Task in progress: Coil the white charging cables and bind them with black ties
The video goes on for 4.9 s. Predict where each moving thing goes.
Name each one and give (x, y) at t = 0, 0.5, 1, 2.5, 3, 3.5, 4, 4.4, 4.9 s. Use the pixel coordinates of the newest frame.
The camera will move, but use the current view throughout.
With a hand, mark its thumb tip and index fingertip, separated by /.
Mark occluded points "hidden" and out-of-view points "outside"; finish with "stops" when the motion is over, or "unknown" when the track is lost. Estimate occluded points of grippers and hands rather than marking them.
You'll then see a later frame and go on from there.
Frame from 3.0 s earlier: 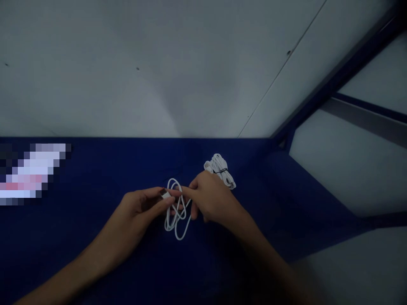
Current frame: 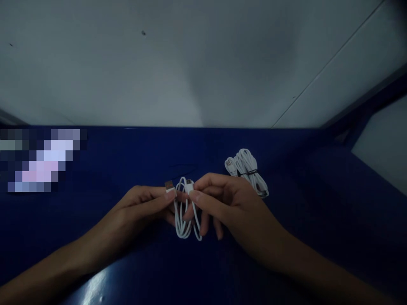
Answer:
white USB charging cable: (185, 209) (185, 210) (185, 211) (166, 226) (155, 240) (183, 197) (184, 188) (187, 190) (188, 194)
right hand: (187, 193)/(187, 207) (183, 190)/(181, 207) (183, 192)/(184, 208) (203, 184)/(209, 217) (182, 201)/(169, 190) (196, 172)/(182, 172) (208, 156)/(188, 172) (209, 155)/(188, 166) (200, 170)/(186, 163)

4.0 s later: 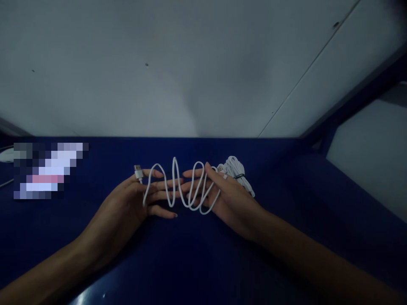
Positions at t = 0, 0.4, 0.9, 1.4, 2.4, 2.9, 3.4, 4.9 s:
white USB charging cable: (181, 190) (184, 191) (184, 194) (187, 188) (185, 179) (182, 186) (182, 185) (186, 190)
left hand: (159, 183)/(164, 175) (162, 177)/(174, 172) (173, 188)/(180, 174) (159, 172)/(175, 162) (158, 168)/(177, 169) (155, 169)/(172, 166) (149, 165)/(168, 164) (156, 169)/(178, 169)
right hand: (201, 161)/(184, 176) (202, 161)/(184, 170) (194, 173)/(183, 168) (204, 161)/(188, 162) (206, 160)/(190, 165) (201, 171)/(186, 172) (202, 171)/(191, 176) (198, 171)/(187, 182)

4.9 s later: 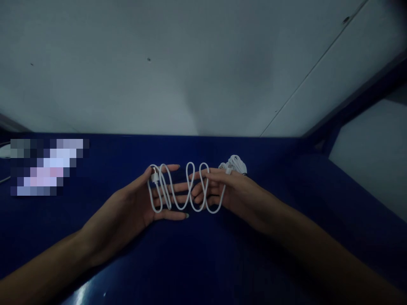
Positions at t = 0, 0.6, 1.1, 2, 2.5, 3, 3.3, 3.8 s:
left hand: (158, 167)/(181, 167) (160, 168)/(182, 167) (171, 182)/(180, 168) (175, 183)/(180, 164) (174, 183)/(179, 163) (175, 182)/(182, 166) (175, 183)/(180, 166) (172, 179)/(178, 164)

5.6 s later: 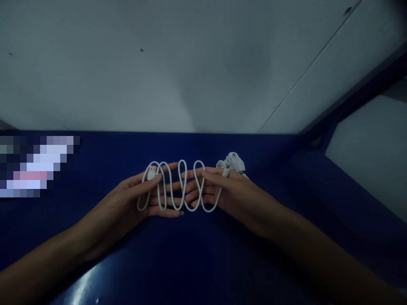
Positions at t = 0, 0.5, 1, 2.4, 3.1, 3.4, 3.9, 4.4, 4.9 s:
right hand: (198, 167)/(182, 177) (198, 167)/(184, 177) (197, 168)/(182, 176) (194, 170)/(176, 178) (196, 168)/(178, 176) (196, 167)/(178, 176) (198, 165)/(180, 172) (199, 166)/(183, 167) (199, 164)/(184, 163)

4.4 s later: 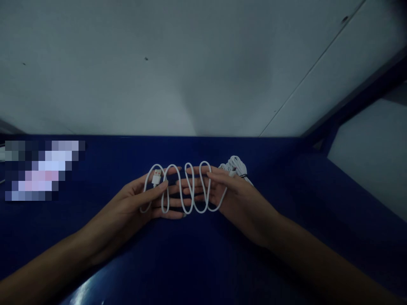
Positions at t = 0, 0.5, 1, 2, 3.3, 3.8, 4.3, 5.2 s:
left hand: (173, 183)/(179, 168) (173, 183)/(178, 169) (173, 181)/(180, 171) (172, 182)/(179, 169) (169, 178)/(181, 170) (166, 174)/(180, 168) stops

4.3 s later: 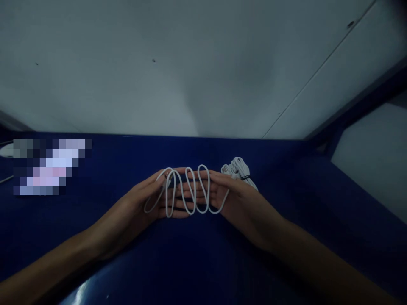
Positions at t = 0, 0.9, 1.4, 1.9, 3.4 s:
white USB charging cable: (186, 191) (190, 188) (189, 186) (184, 186) (177, 204)
left hand: (171, 174)/(186, 167) (169, 174)/(185, 171) (166, 172)/(181, 168) (164, 169)/(179, 160) (166, 175)/(184, 166)
right hand: (204, 170)/(185, 174) (210, 168)/(194, 172) (209, 168)/(193, 172) (207, 170)/(184, 179) (193, 187)/(183, 187)

